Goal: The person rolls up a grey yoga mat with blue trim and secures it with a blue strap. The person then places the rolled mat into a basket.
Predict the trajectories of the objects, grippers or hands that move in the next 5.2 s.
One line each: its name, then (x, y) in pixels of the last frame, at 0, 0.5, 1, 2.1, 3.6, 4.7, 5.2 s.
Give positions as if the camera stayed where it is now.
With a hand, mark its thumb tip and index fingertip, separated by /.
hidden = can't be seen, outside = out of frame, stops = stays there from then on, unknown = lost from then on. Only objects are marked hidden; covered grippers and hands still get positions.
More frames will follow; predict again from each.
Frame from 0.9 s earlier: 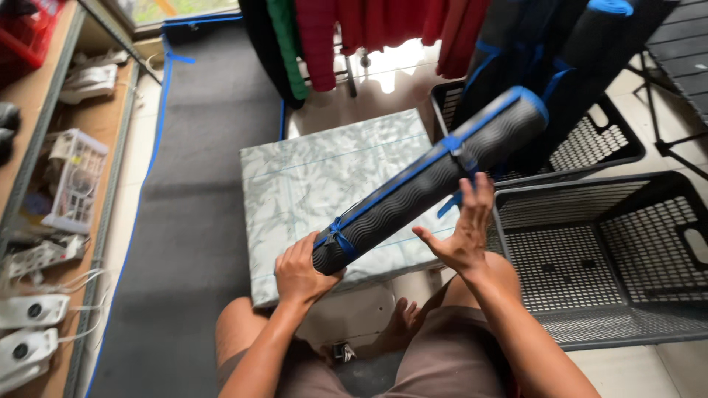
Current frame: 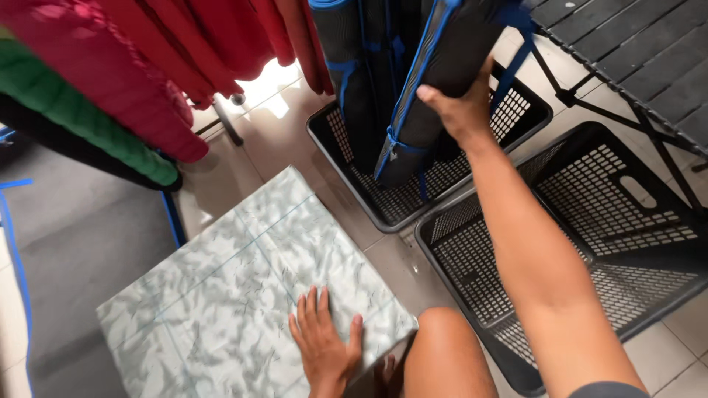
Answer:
rolled grey yoga mat with blue straps: (442, 77) (399, 89) (406, 86) hidden hidden hidden hidden
unrolled grey yoga mat with blue trim: (88, 254) (88, 254) (88, 254) (88, 254) (188, 345) (117, 263) (219, 163)
right hand: (421, 95)/(483, 56) (387, 121)/(415, 97) (392, 133)/(422, 115) outside outside outside (230, 166)/(226, 161)

